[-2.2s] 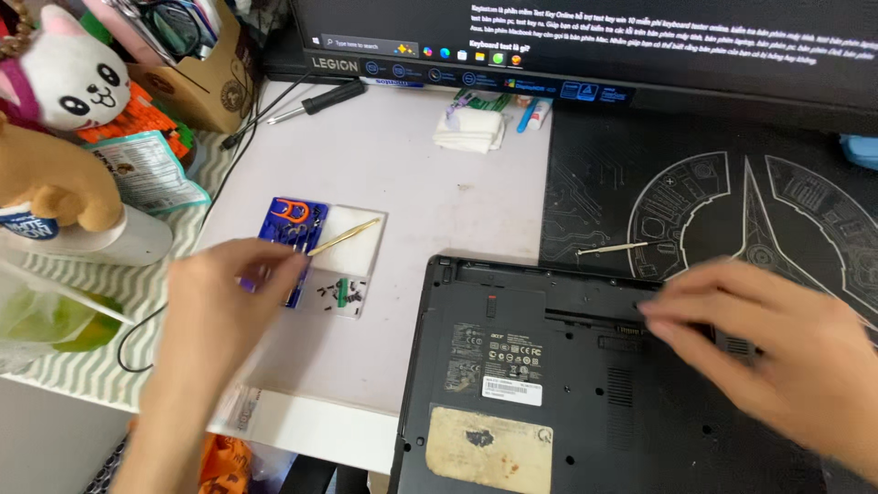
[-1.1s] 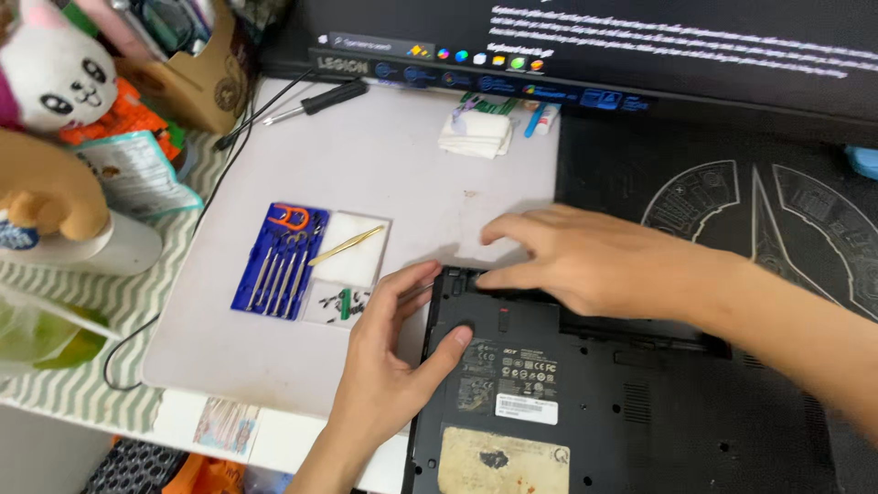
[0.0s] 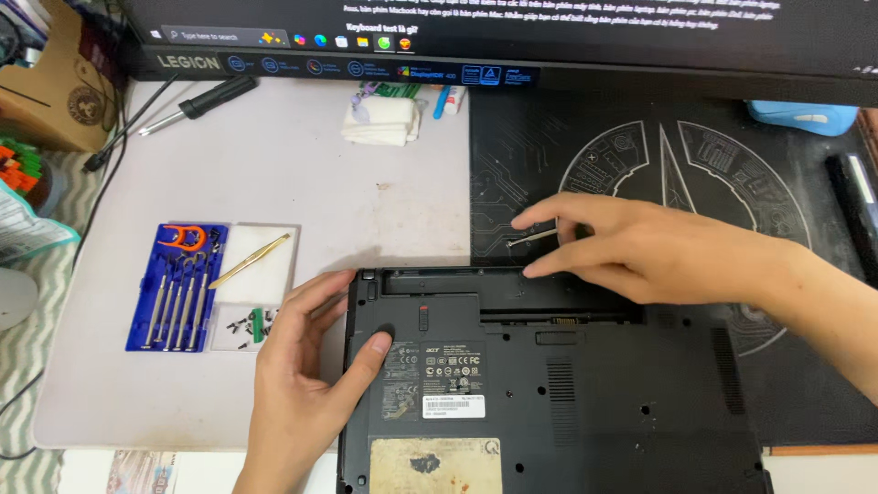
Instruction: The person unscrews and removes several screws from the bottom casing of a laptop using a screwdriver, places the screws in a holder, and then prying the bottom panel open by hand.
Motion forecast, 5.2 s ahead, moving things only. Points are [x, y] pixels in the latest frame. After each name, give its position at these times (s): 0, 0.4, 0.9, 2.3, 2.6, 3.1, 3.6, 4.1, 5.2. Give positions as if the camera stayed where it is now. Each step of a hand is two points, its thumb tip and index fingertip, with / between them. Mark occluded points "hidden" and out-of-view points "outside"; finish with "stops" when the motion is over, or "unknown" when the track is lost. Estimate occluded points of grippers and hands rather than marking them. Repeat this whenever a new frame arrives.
left hand: [379, 337]/[348, 277] [378, 338]/[350, 278] [381, 337]/[355, 280] [380, 334]/[356, 280] [376, 338]/[353, 285] [297, 398]/[306, 400] [229, 372]/[174, 341] [225, 369]/[180, 337] [218, 373]/[174, 347]
right hand: [575, 271]/[530, 282] [549, 293]/[510, 299] [557, 294]/[556, 293] [513, 284]/[515, 288] [526, 271]/[526, 284] [453, 246]/[456, 255] [257, 300]/[266, 306] [234, 305]/[248, 306] [211, 318]/[210, 314]

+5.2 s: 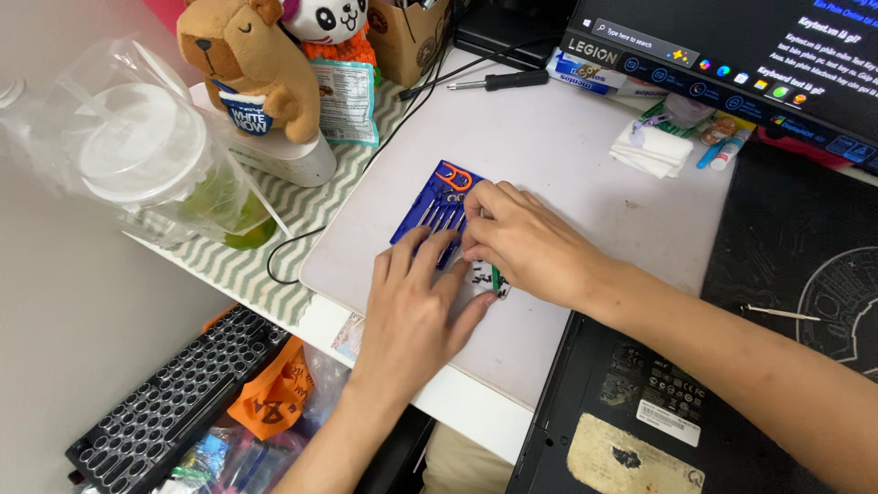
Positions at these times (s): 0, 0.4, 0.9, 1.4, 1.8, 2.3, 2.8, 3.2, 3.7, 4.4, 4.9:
black Acer laptop: [727, 442] [727, 442] [727, 442] [727, 442] [727, 442] [749, 488] [754, 479] [772, 477] [750, 480] [753, 463] [758, 468]
left hand: [492, 296]/[465, 260] [491, 295]/[466, 259] [497, 295]/[468, 268] [501, 298]/[472, 261] [518, 305]/[506, 257] [612, 366]/[579, 334] [624, 371]/[586, 328] [673, 374]/[626, 325] [584, 304]/[590, 337] [625, 291]/[600, 321] [618, 295]/[627, 314]
right hand: [471, 252]/[473, 248] [462, 251]/[468, 246] [487, 252]/[486, 253] [497, 280]/[496, 283] [796, 311]/[785, 298] outside outside outside outside outside outside

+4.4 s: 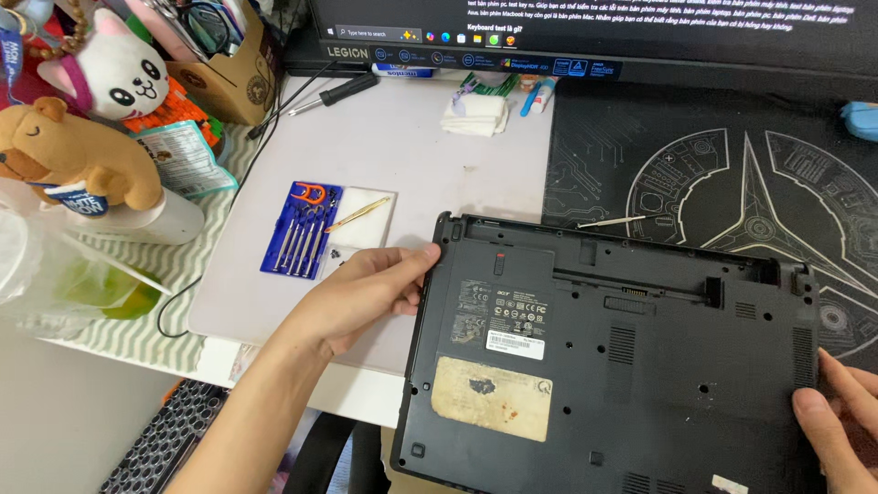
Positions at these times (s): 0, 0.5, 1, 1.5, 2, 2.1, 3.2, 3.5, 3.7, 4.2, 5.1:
black Acer laptop: [610, 360] [606, 363] [604, 374] [605, 371] [611, 364] [609, 361] [611, 367] [610, 361] [611, 356] [611, 358] [581, 365]
left hand: [436, 248]/[428, 279] [417, 253]/[449, 266] [418, 261]/[450, 278] [414, 252]/[434, 264] [408, 232]/[435, 249] [404, 225]/[434, 250] [618, 218]/[591, 234] [628, 231]/[595, 239] [630, 241]/[596, 250] [624, 244]/[599, 256] [588, 236]/[597, 227]
right hand: [802, 399]/[814, 355] [797, 401]/[818, 354] [717, 258]/[701, 249] [722, 247]/[717, 252] [728, 247]/[712, 251] [723, 247]/[711, 251] [717, 242]/[718, 248] [752, 221]/[738, 241] [783, 221]/[744, 236] [854, 273]/[806, 260] [505, 226]/[521, 220]

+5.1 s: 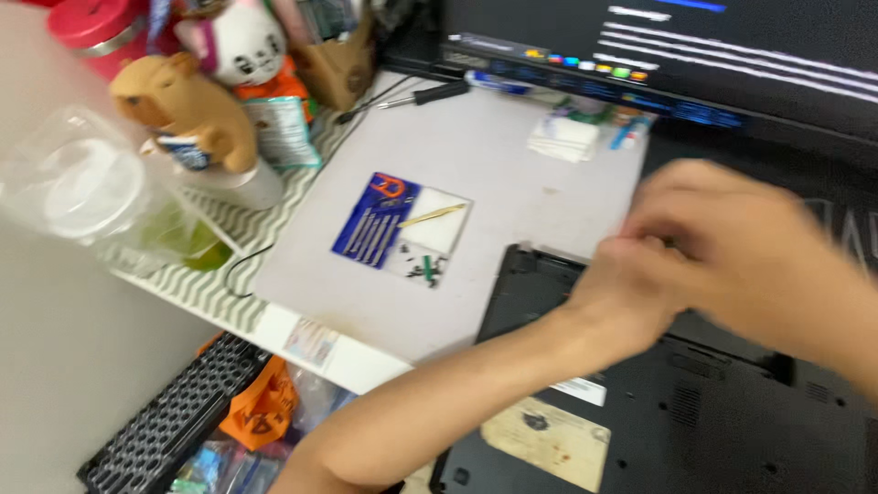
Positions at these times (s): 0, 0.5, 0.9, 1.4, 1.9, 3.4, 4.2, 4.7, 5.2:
black Acer laptop: [658, 412] [655, 411] [651, 423] [650, 384] [670, 394] [642, 399] [678, 391] stops
small silver precision screwdriver: [704, 274] [704, 274] [704, 274] [704, 274] [704, 274] outside outside outside hidden
left hand: [688, 282]/[696, 274] [625, 276]/[634, 265] [713, 302]/[668, 290] [724, 301]/[707, 293] [739, 306]/[715, 295] [717, 313]/[687, 302] [798, 338]/[802, 328] [806, 336]/[807, 329] outside
right hand: [615, 255]/[628, 252] [401, 244]/[400, 240] [813, 233]/[785, 226] outside outside outside outside outside outside

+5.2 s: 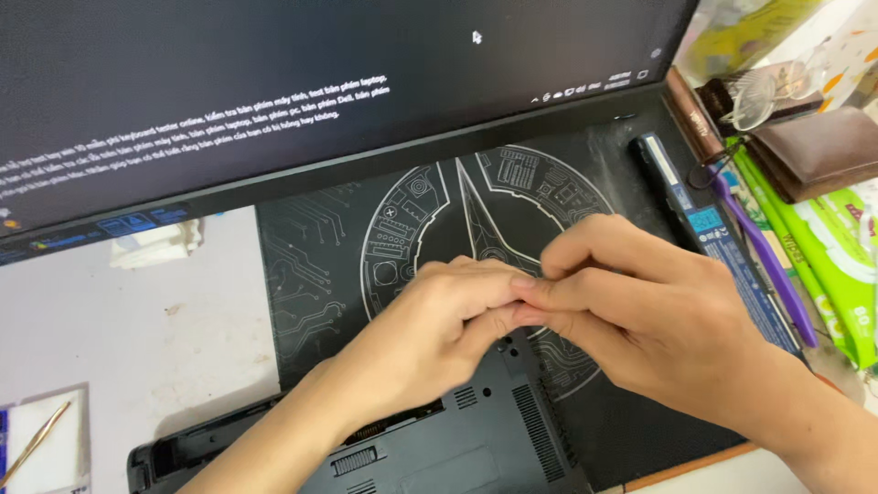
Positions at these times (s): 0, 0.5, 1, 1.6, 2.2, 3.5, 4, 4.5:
small silver precision screwdriver: hidden hidden hidden hidden [542, 292] [503, 246] hidden hidden
left hand: [540, 311]/[559, 318] [548, 322]/[570, 305] [542, 315]/[564, 310] [564, 335]/[521, 313] [484, 326]/[486, 296] [288, 443]/[303, 419] outside outside
right hand: [530, 301]/[535, 299] [526, 305]/[525, 297] [522, 310]/[519, 296] [530, 303]/[515, 293] [521, 316]/[546, 292] [546, 230]/[528, 226] unknown

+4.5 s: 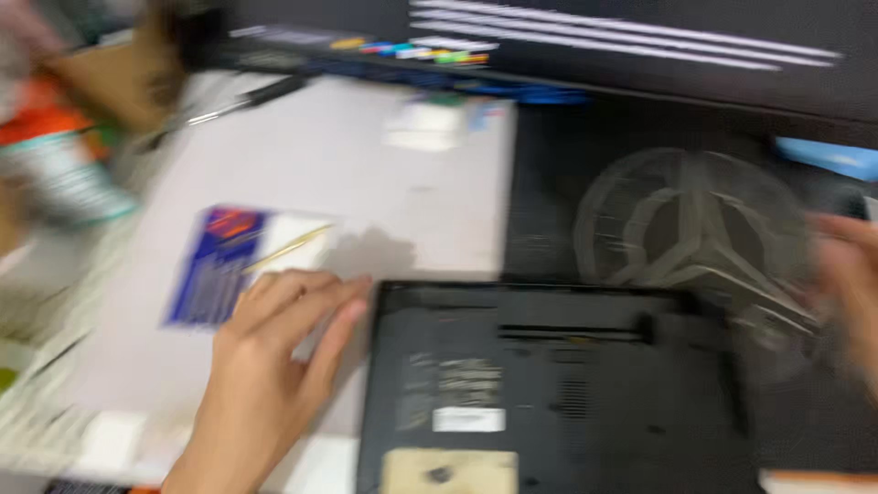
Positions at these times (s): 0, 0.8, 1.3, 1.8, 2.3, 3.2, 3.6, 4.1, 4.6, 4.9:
black Acer laptop: [556, 405] [554, 388] [571, 397] [552, 402] [566, 417] [572, 395] [570, 399] [557, 390] [555, 369] [548, 359]
small silver precision screwdriver: hidden [751, 275] hidden hidden hidden hidden hidden [775, 315] stops
left hand: [358, 307]/[369, 289] [606, 292]/[612, 291] [641, 285]/[640, 274] [621, 296]/[606, 296] [439, 286]/[434, 291] [453, 246]/[446, 253] [456, 249]/[452, 253] [630, 277]/[625, 269] [631, 262]/[625, 269] [623, 264]/[615, 264]

